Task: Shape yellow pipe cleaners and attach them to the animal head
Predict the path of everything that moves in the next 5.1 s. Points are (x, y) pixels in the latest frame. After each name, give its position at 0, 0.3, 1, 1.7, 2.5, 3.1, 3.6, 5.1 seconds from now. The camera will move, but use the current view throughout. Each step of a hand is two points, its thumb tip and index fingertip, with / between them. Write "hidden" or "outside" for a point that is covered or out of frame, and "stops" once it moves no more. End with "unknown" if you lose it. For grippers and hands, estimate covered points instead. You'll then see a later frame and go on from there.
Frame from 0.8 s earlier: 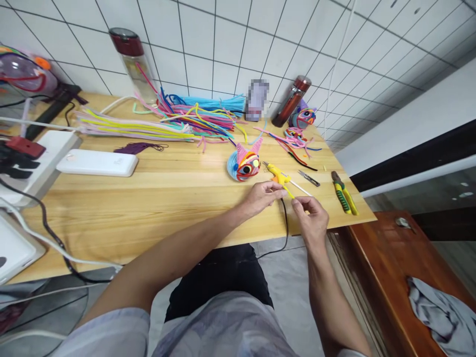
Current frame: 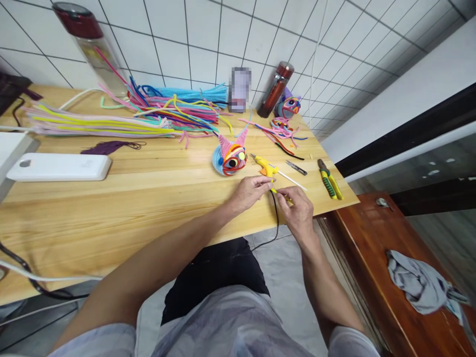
long yellow pipe cleaner: (288, 201) (316, 214) (297, 198) (253, 200) (249, 184) (247, 177) (248, 176) (293, 209)
left hand: (271, 184)/(276, 182) (271, 187)/(276, 183) (283, 171)/(284, 169) (231, 187)/(236, 184) (219, 187)/(223, 180) (221, 190)/(225, 186) (221, 189)/(224, 186) (240, 214)/(238, 216)
right hand: (279, 193)/(274, 194) (280, 192)/(276, 193) (287, 188)/(284, 189) (242, 194)/(238, 198) (239, 177)/(235, 180) (236, 174)/(235, 178) (236, 173)/(236, 177) (248, 210)/(248, 215)

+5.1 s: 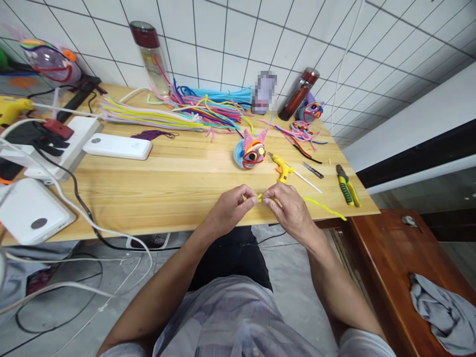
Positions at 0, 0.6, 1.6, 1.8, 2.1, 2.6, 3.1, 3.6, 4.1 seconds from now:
long yellow pipe cleaner: (307, 200) (304, 207) (310, 178) (301, 168) (309, 158) (302, 166) (317, 156) (323, 157) (318, 172)
green and yellow pliers: (347, 186) (347, 186) (347, 186) (347, 186) (347, 186) (347, 183) (322, 218) (295, 206) (288, 203)
left hand: (256, 200)/(254, 203) (253, 199)/(257, 203) (253, 197)/(256, 203) (261, 190)/(259, 199) (272, 186)/(270, 195) (270, 187)/(267, 195) (278, 180)/(273, 187) (277, 183)/(274, 188) (273, 191)/(272, 196)
right hand: (264, 197)/(263, 202) (262, 198)/(260, 200) (265, 186)/(260, 190) (281, 186)/(277, 176) (333, 190)/(343, 186) (347, 185)/(345, 190) (310, 243)/(301, 230) (286, 224)/(282, 225) (284, 219)/(283, 223)

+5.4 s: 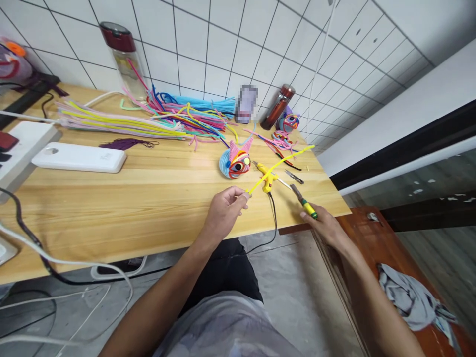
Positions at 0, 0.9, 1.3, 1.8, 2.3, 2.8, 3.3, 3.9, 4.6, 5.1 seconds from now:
long yellow pipe cleaner: (279, 164) (303, 174) (311, 238) (307, 232) (310, 239) (306, 205) (299, 192) (288, 176) (280, 184) (279, 182)
green and yellow pliers: (305, 204) (322, 195) stops
left hand: (251, 194)/(249, 200) (256, 202)/(255, 208) (245, 197)/(242, 202) (251, 200)/(249, 201) (249, 200)/(247, 206) (245, 203)/(242, 213) (245, 208)/(241, 217) (246, 202)/(241, 210) (230, 181)/(232, 178) (230, 180)/(233, 178)
right hand: (302, 211)/(301, 207) (264, 196)/(262, 195) (254, 207)/(254, 210) (262, 206)/(264, 210) (259, 213)/(260, 215) (252, 213)/(254, 214) (250, 212)/(252, 213) (248, 203)/(252, 202) (239, 172)/(245, 173) (239, 172)/(245, 173)

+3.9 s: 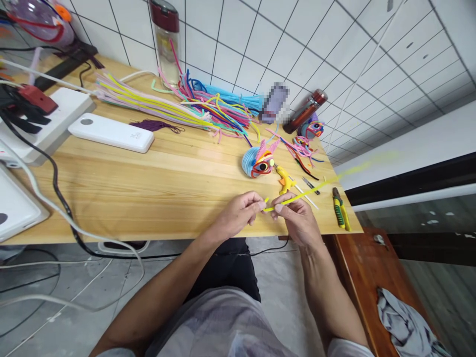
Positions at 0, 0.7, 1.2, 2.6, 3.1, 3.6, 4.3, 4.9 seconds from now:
long yellow pipe cleaner: (321, 185) (304, 192) (304, 190) (319, 183) (323, 181) (313, 178) (319, 200) (312, 195)
left hand: (271, 204)/(262, 211) (251, 179)/(255, 177) (251, 179)/(255, 178) (257, 184)/(256, 189) (261, 187)/(258, 193) (259, 188)/(256, 193) (262, 192)/(259, 197) (250, 181)/(251, 186)
right hand: (274, 206)/(274, 205) (264, 172)/(268, 174) (263, 172)/(266, 174) (265, 184)/(267, 188) (268, 184)/(272, 187) (269, 189)/(271, 195) (269, 195)/(265, 198) (272, 182)/(269, 185)

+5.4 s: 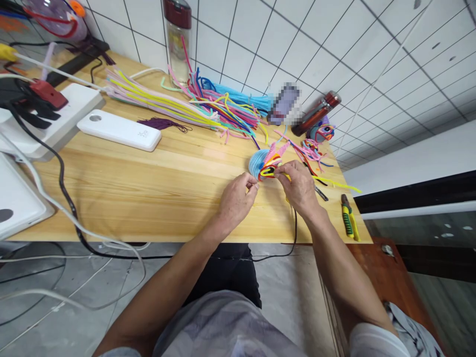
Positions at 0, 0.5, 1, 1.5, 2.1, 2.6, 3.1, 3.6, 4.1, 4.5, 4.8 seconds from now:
long yellow pipe cleaner: (314, 178) (321, 170) (323, 173) (325, 178) (326, 182) (332, 214) (333, 217) (330, 215) (329, 205) (328, 206) (326, 200)
left hand: (255, 186)/(256, 186) (253, 186)/(256, 188) (253, 176)/(257, 176) (251, 178)/(255, 178) (262, 179)/(263, 183) (270, 185)/(267, 192) (269, 196)/(279, 194) (269, 196)/(271, 197) (267, 197)/(271, 188) (268, 198)/(265, 211) (265, 200)/(264, 213)
right hand: (277, 172)/(272, 174) (279, 168)/(275, 172) (279, 168)/(275, 171) (279, 170)/(275, 173) (280, 177)/(276, 180) (282, 190)/(279, 193) (282, 195)/(280, 198) (280, 195)/(278, 198) stops

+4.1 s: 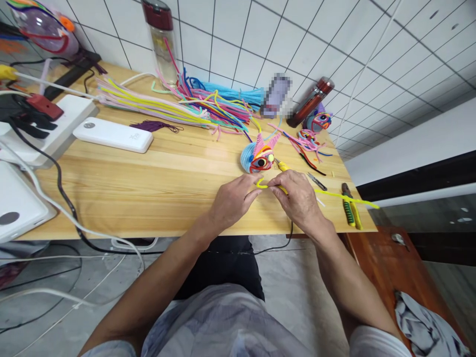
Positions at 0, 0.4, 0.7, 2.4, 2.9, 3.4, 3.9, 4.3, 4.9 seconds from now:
long yellow pipe cleaner: (318, 192) (317, 193) (315, 187) (313, 181) (338, 172) (353, 172) (346, 190) (337, 187) (347, 189)
green and yellow pliers: (350, 206) (350, 206) (350, 206) (348, 201) (383, 222) (313, 215) (305, 211) stops
left hand: (258, 189)/(262, 180) (258, 190)/(257, 203) (256, 192)/(256, 205) (270, 193)/(268, 202) (288, 186)/(282, 194) (291, 186)/(289, 197) (288, 196)/(286, 206) (290, 198)/(285, 209) (297, 199)/(289, 212)
right hand: (270, 185)/(268, 187) (270, 185)/(267, 188) (270, 186)/(267, 190) (343, 203)/(348, 210) (373, 229)/(344, 218) (306, 230)/(296, 231) (299, 229)/(289, 227) (295, 226)/(291, 229) (296, 227)/(290, 223)

